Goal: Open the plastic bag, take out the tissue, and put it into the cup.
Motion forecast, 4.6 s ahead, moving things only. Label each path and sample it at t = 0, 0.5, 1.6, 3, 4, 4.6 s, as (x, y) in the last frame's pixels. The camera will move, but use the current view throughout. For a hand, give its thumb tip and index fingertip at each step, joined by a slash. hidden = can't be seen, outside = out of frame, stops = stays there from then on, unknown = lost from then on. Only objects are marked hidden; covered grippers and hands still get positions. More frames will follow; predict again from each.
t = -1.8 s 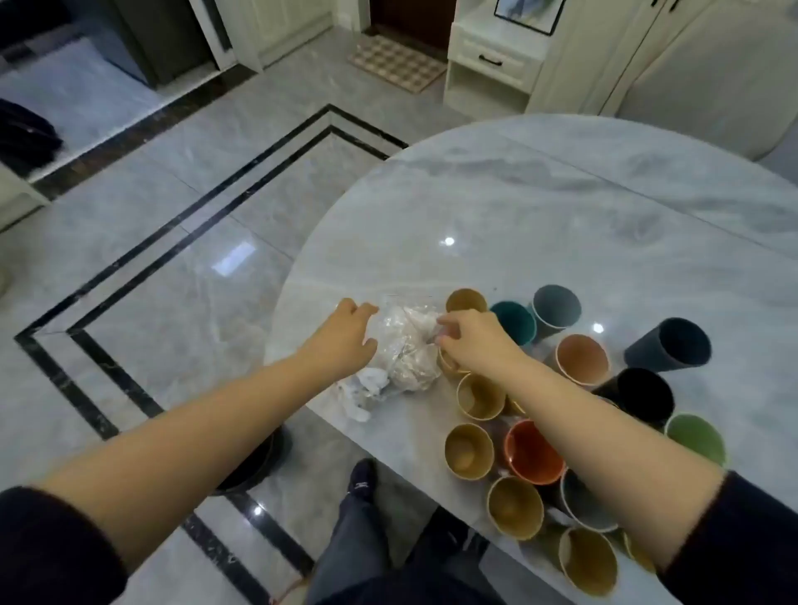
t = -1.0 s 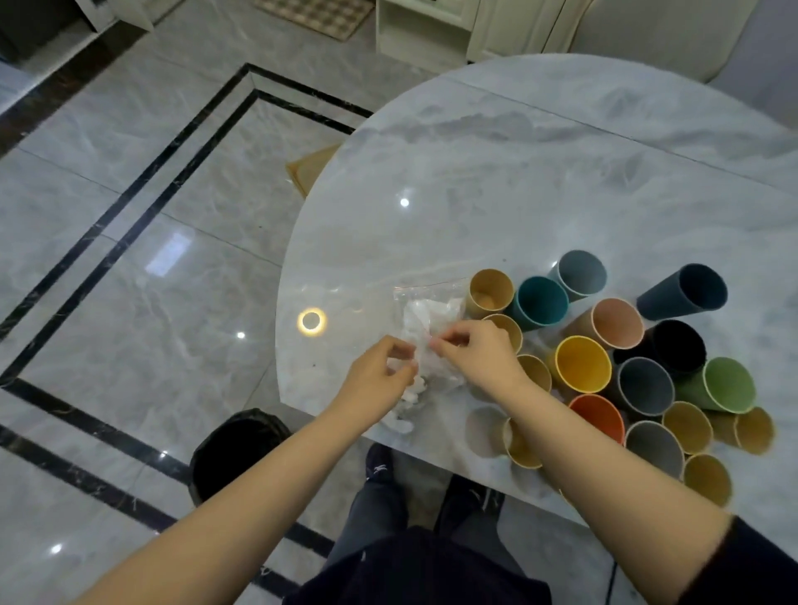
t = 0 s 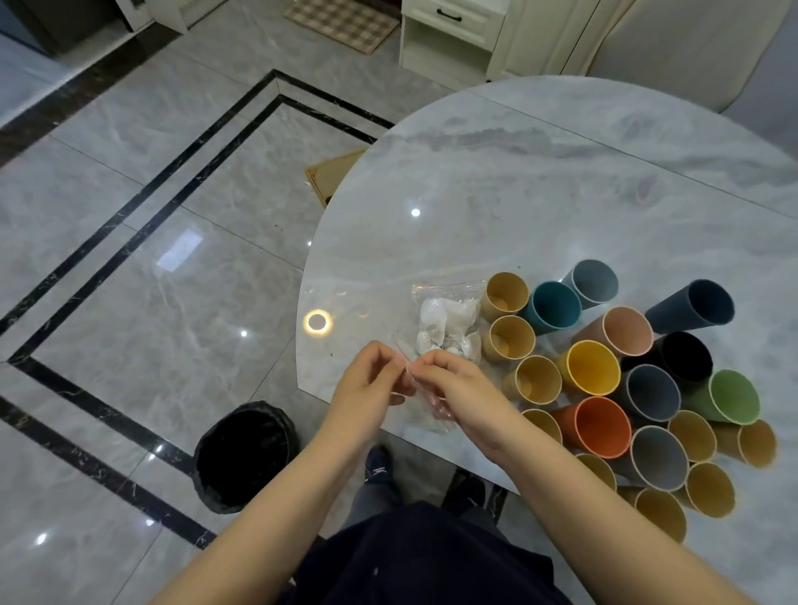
clear plastic zip bag: (428, 399) (453, 392) (565, 297) (440, 326) (481, 327) (498, 327)
crumpled white tissue: hidden hidden hidden (590, 251) (512, 286) (512, 286)
left hand: (398, 361)/(404, 373) (439, 322)/(454, 347) (511, 263)/(491, 296) (408, 308)/(434, 298) (423, 312)/(458, 313) (451, 310)/(477, 315)
right hand: (409, 365)/(407, 379) (445, 335)/(435, 359) (602, 252)/(621, 245) (628, 234)/(609, 223) (536, 306)/(517, 304) (516, 324)/(514, 335)

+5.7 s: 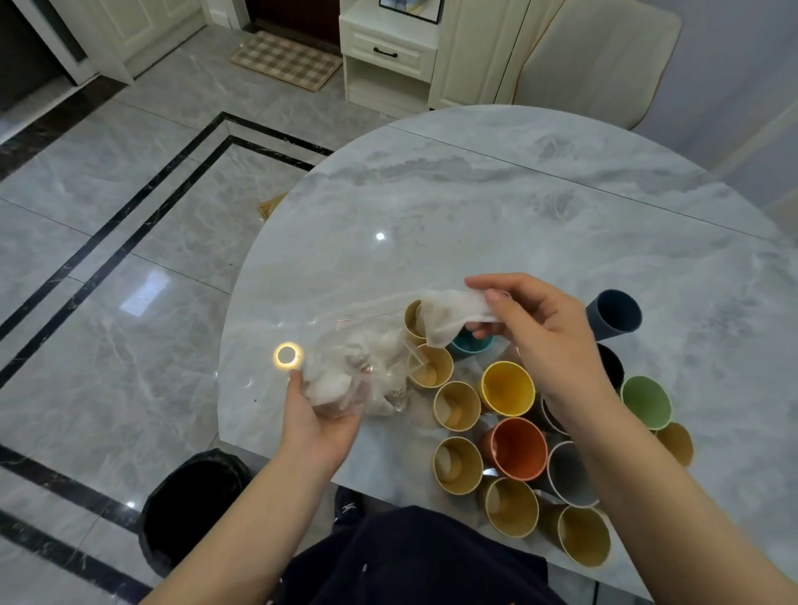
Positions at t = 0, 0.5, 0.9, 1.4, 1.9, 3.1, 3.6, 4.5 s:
clear plastic zip bag: (352, 372) (338, 390) (365, 386) (396, 376) (397, 375) (426, 359) (414, 350) (399, 352)
crumpled white tissue: (451, 311) (430, 364) hidden hidden hidden hidden hidden hidden
crumpled white tissue: hidden hidden hidden hidden (479, 322) hidden hidden (464, 331)
crumpled white tissue: hidden hidden hidden hidden hidden (412, 332) (447, 321) (501, 305)
left hand: (303, 362)/(340, 355) (287, 383)/(325, 372) (311, 365)/(345, 361) (356, 352)/(390, 356) (348, 354)/(374, 357) (401, 331)/(403, 329) (387, 328)/(399, 331) (362, 348)/(379, 349)
right hand: (492, 294)/(473, 281) (437, 352)/(428, 346) (417, 362)/(417, 359) (422, 362)/(414, 348) (490, 311)/(486, 307) (440, 336)/(437, 328) (473, 311)/(458, 302) (536, 263)/(524, 255)

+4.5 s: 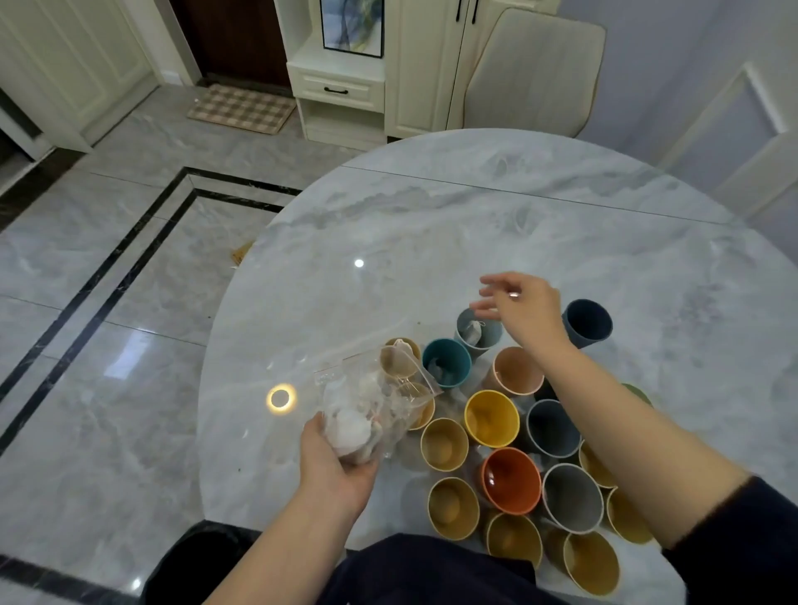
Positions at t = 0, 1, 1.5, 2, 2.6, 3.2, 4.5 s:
clear plastic zip bag: (374, 402) (390, 416) (414, 411) (423, 414) (465, 392) (494, 423) (487, 403)
crumpled white tissue: hidden (376, 414) (444, 415) (538, 368) hidden hidden (530, 375)
crumpled white tissue: hidden hidden hidden hidden hidden (501, 402) (615, 311)
left hand: (335, 405)/(354, 401) (359, 406)/(376, 395) (388, 427)/(401, 419) (405, 436)/(405, 419) (440, 407)/(441, 397) (505, 423)/(502, 408) (464, 404)/(470, 408)
right hand: (495, 292)/(483, 284) (384, 412)/(395, 406) (474, 394)/(442, 379) (544, 364)/(529, 349) (546, 379)/(536, 382) (497, 431)/(489, 377) (618, 315)/(619, 314)

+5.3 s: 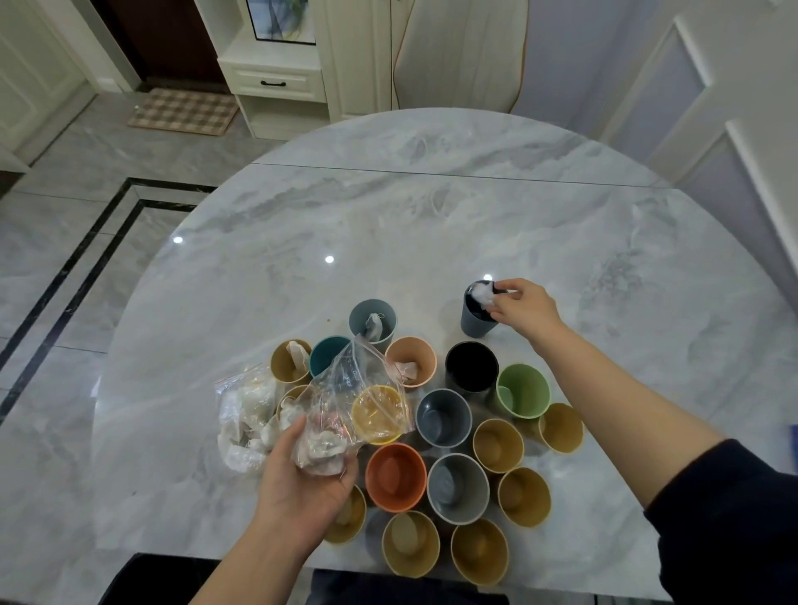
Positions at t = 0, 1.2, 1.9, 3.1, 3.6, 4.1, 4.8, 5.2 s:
clear plastic zip bag: (347, 409) (370, 412) (352, 388) (358, 403) (362, 403) (375, 411) (383, 373) (353, 363)
crumpled white tissue: (484, 294) (477, 312) stops
crumpled white tissue: hidden (370, 412) (510, 344) hidden hidden hidden hidden (461, 381)
crumpled white tissue: hidden hidden hidden (296, 386) (314, 390) (337, 390) (495, 364) (534, 383)
crumpled white tissue: hidden hidden hidden (317, 431) (325, 440) (333, 444) (328, 433) (315, 426)
left hand: (314, 413)/(336, 414) (341, 419)/(335, 387) (329, 422)/(331, 398) (325, 409)/(330, 382) (305, 399)/(332, 374) (325, 414)/(338, 393) (324, 403)/(340, 387) (315, 404)/(333, 388)
right hand: (498, 302)/(493, 290) (356, 433)/(360, 387) (504, 333)/(502, 329) (422, 383)/(415, 381) (408, 417)/(378, 389) (373, 425)/(376, 374) (523, 349)/(502, 338) (544, 381)/(538, 372)

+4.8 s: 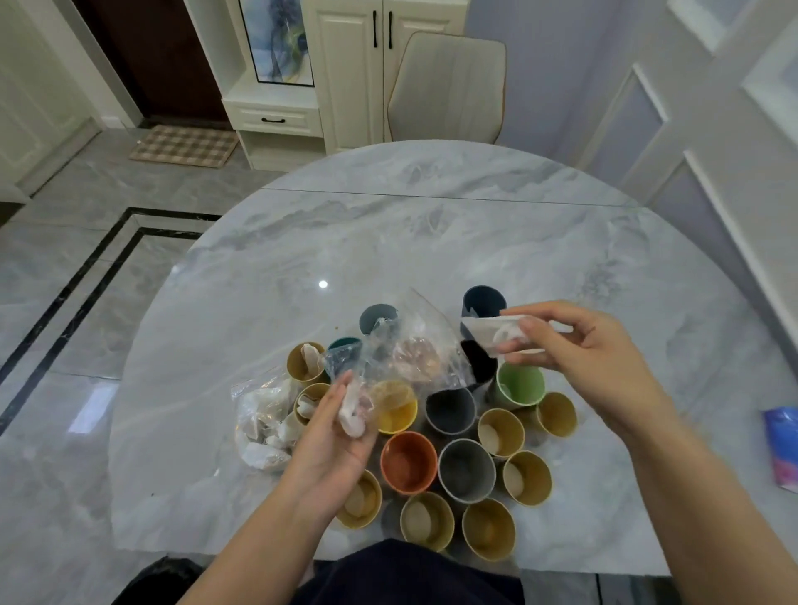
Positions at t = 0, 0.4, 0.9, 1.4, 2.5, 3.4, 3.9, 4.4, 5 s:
clear plastic zip bag: (401, 355) (371, 351) (374, 358) (390, 358) (410, 397) (405, 381) (399, 377) stops
crumpled white tissue: (501, 333) (529, 369) (519, 381) (507, 388) stops
crumpled white tissue: (354, 409) (345, 407) (338, 413) (349, 408) (386, 396) (568, 356) (560, 408) (558, 415) (565, 421)
left hand: (351, 382)/(363, 370) (340, 386)/(353, 376) (332, 390)/(346, 382) (353, 381)/(360, 375) (388, 405)/(368, 401) (369, 409)/(375, 394) (371, 412)/(374, 400) (365, 411)/(368, 394) (363, 411)/(366, 399)
right hand: (523, 322)/(505, 314) (540, 368)/(534, 361) (527, 374)/(524, 370) (500, 342)/(487, 336) (406, 408)/(405, 380) (578, 353)/(561, 342) (562, 406)/(556, 399) (565, 417)/(579, 411) (579, 431)/(586, 417)

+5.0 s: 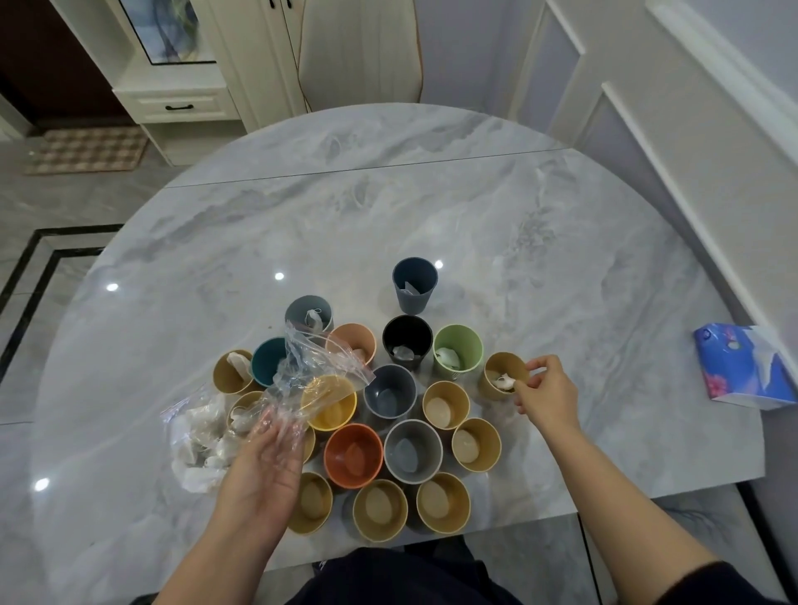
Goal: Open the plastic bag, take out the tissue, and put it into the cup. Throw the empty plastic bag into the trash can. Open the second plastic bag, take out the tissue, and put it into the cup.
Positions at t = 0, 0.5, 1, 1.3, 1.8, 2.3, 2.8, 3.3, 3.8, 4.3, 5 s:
clear plastic zip bag: (315, 377) (291, 362) (161, 434) outside outside outside outside outside outside hidden hidden
clear plastic zip bag: (199, 442) (199, 442) (199, 442) (199, 442) (199, 442) (199, 442) (199, 442) (199, 442) (199, 442) (199, 442) (189, 454)
left hand: (284, 419)/(286, 406) (264, 414)/(264, 394) (109, 506)/(113, 478) outside outside outside outside outside outside (98, 480)/(117, 473) (179, 451)/(169, 449)
right hand: (521, 388)/(526, 373) (371, 379)/(387, 332) (158, 408)/(159, 351) outside/(16, 469) outside outside outside outside outside (148, 456)/(109, 466) (214, 427)/(201, 414)

